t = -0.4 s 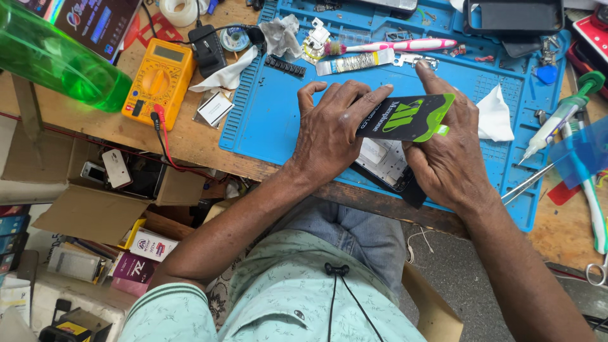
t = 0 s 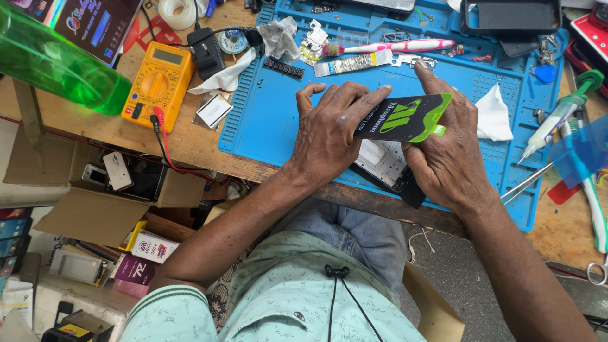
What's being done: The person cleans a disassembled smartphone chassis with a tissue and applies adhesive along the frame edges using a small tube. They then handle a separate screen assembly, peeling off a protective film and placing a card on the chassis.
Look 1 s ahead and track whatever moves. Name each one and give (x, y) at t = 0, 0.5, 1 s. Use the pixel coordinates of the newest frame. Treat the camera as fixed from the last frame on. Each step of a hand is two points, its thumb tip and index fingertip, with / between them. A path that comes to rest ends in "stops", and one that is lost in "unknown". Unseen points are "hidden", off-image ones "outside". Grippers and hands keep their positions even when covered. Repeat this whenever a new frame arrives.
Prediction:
right hand: (410, 144)/(395, 121) (407, 146)/(394, 123) (393, 149)/(382, 127)

